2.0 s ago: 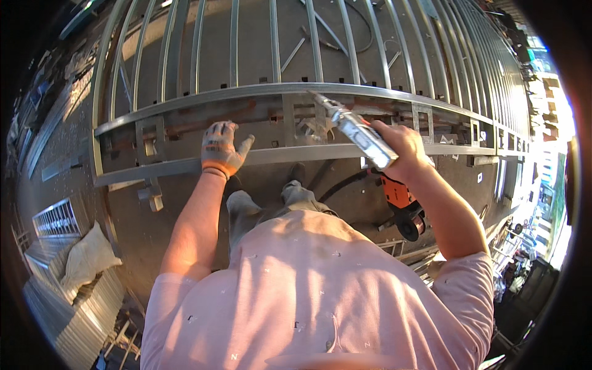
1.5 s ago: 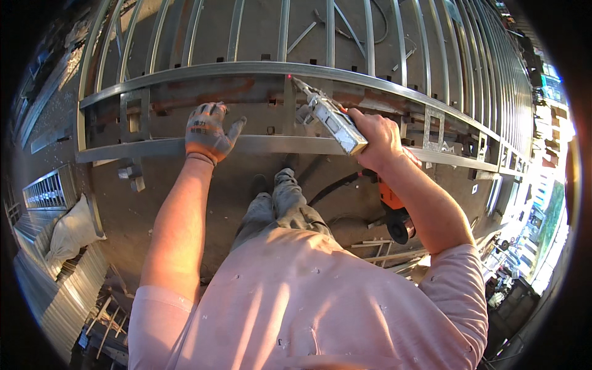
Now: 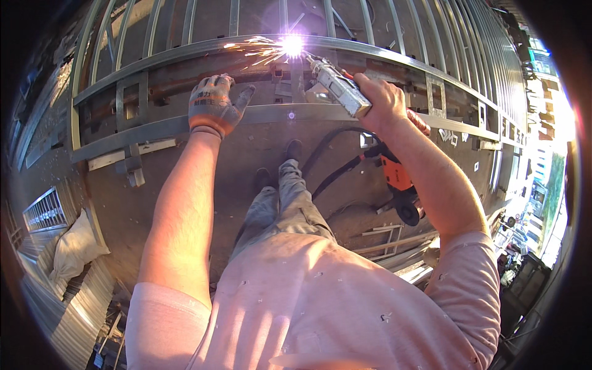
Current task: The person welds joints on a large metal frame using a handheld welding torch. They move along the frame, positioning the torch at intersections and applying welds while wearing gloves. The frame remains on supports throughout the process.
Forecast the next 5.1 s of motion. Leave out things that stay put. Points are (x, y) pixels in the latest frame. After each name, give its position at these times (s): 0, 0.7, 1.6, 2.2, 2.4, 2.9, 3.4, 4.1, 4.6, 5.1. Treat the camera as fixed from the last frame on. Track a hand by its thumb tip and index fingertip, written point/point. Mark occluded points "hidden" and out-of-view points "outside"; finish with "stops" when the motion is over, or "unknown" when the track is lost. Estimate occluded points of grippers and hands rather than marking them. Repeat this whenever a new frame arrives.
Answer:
silver handheld welding torch with red-sleeved cable: (340, 89) (345, 90) (365, 95) (364, 93) (364, 93) (365, 94) (369, 95) (372, 95) (377, 89) (383, 93)
left hand: (251, 90)/(228, 81) (250, 90)/(229, 82) (248, 92)/(227, 82) (248, 92)/(227, 82) (247, 92)/(227, 82) (247, 92)/(227, 82) (248, 91)/(228, 82) (249, 92)/(230, 82) (249, 93)/(229, 83) (237, 103)/(224, 94)
right hand: (353, 102)/(358, 89) (357, 103)/(362, 89) (376, 113)/(380, 99) (374, 110)/(379, 98) (375, 109)/(380, 97) (376, 109)/(382, 99) (378, 111)/(385, 98) (379, 110)/(386, 100) (389, 106)/(387, 92) (395, 108)/(391, 93)

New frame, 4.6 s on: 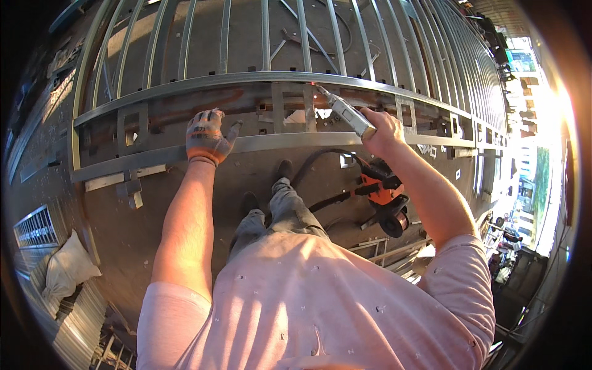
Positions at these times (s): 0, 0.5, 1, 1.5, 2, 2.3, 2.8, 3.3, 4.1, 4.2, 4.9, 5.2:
silver handheld welding torch with red-sleeved cable: (351, 115) (356, 118) (350, 105) (321, 115) (323, 116) (322, 119) (325, 121) (327, 121) (332, 121) (332, 121) (356, 123) (355, 125)
left hand: (237, 123)/(220, 114) (227, 133)/(215, 124) (221, 137)/(211, 130) (218, 143)/(210, 130) (220, 142)/(209, 131) (220, 142)/(209, 131) (219, 141)/(209, 130) (219, 140)/(210, 129) (218, 140)/(209, 130) stops
right hand: (362, 129)/(359, 117) (368, 130)/(363, 117) (362, 125)/(349, 114) (346, 132)/(329, 127) (343, 134)/(338, 127) (346, 134)/(341, 128) (348, 133)/(335, 129) (350, 133)/(337, 128) (353, 134)/(337, 129) (353, 134)/(340, 128) (377, 135)/(362, 127) (375, 137)/(356, 121)

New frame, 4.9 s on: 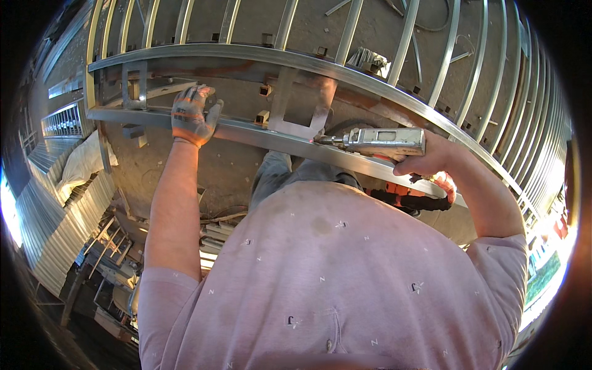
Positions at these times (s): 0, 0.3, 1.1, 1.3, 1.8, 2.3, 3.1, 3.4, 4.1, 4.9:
silver handheld welding torch with red-sleeved cable: (385, 142) (384, 142) (383, 138) (384, 137) (387, 139) (388, 139) (413, 235) (398, 271) (455, 358) (465, 185)
right hand: (396, 172)/(391, 148) (394, 172)/(390, 135) (398, 171)/(391, 135) (399, 172)/(392, 138) (400, 170)/(395, 143) (402, 172)/(394, 143) (394, 241)/(403, 233) (376, 266)/(385, 264) (452, 340)/(446, 338) (462, 199)/(469, 189)

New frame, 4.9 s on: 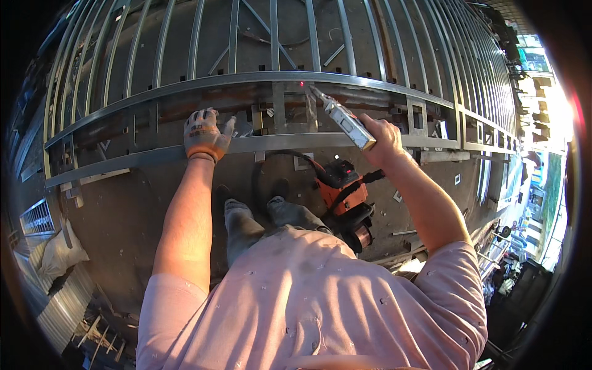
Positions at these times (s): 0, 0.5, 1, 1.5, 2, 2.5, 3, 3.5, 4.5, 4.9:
silver handheld welding torch with red-sleeved cable: (349, 123) (346, 121) (346, 121) (346, 119) (348, 121) (351, 121) (355, 126) (317, 119) (314, 116) (319, 116)
right hand: (358, 139)/(359, 124) (355, 133)/(354, 118) (356, 132)/(355, 118) (355, 131)/(360, 121) (356, 130)/(360, 121) (359, 131)/(363, 122) (362, 141)/(362, 125) (327, 132)/(327, 116) (326, 128)/(329, 115) (329, 129)/(333, 114)

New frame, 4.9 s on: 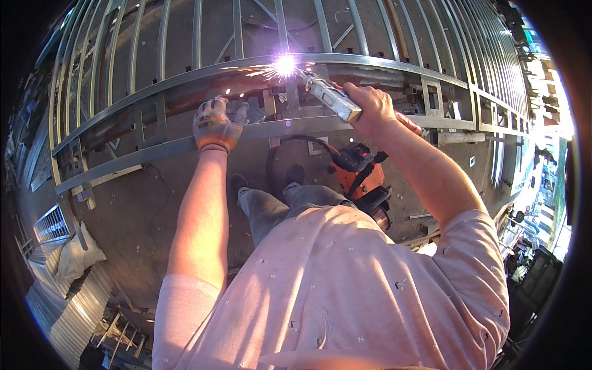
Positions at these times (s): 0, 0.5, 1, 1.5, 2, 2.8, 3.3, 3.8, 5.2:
silver handheld welding torch with red-sleeved cable: (333, 98) (337, 99) (340, 98) (344, 104) (369, 108) (338, 90) (339, 95) (341, 96) (351, 94)
left hand: (242, 107)/(225, 101) (245, 107)/(225, 100) (248, 109)/(228, 100) (259, 109)/(238, 97) (247, 113)/(228, 105) (238, 124)/(223, 116) (238, 126)/(223, 118) (237, 124)/(223, 116) (227, 123)/(220, 116)
right hand: (344, 111)/(347, 96) (346, 108)/(351, 97) (349, 111)/(349, 99) (352, 117)/(355, 107) (372, 128)/(373, 107) (364, 111)/(345, 100) (364, 113)/(350, 102) (366, 115)/(354, 105) (375, 112)/(360, 105)

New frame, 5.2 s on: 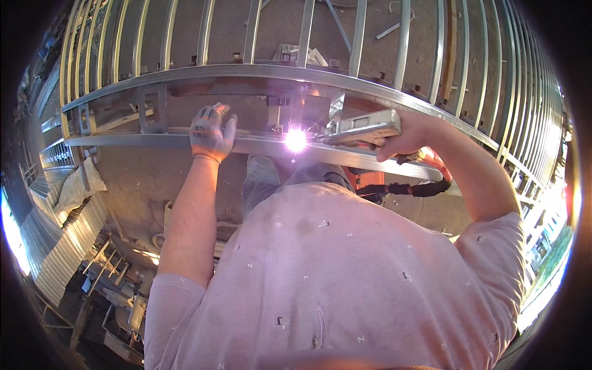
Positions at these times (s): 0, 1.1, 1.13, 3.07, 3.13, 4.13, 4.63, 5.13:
silver handheld welding torch with red-sleeved cable: (364, 127) (388, 135) (389, 135) (400, 135) (407, 134) (420, 325) outside (459, 236)
left hand: (231, 118)/(225, 108) (230, 118)/(224, 109) (230, 118)/(224, 109) (227, 115)/(222, 107) (227, 116)/(222, 107) (178, 358)/(174, 367) (245, 341)/(250, 349) (336, 215)/(337, 202)
right hand: (380, 159)/(370, 140) (405, 165)/(398, 143) (405, 165)/(399, 143) (416, 167)/(407, 142) (420, 167)/(413, 142) (411, 306)/(418, 301) outside/(407, 358) (460, 236)/(450, 228)

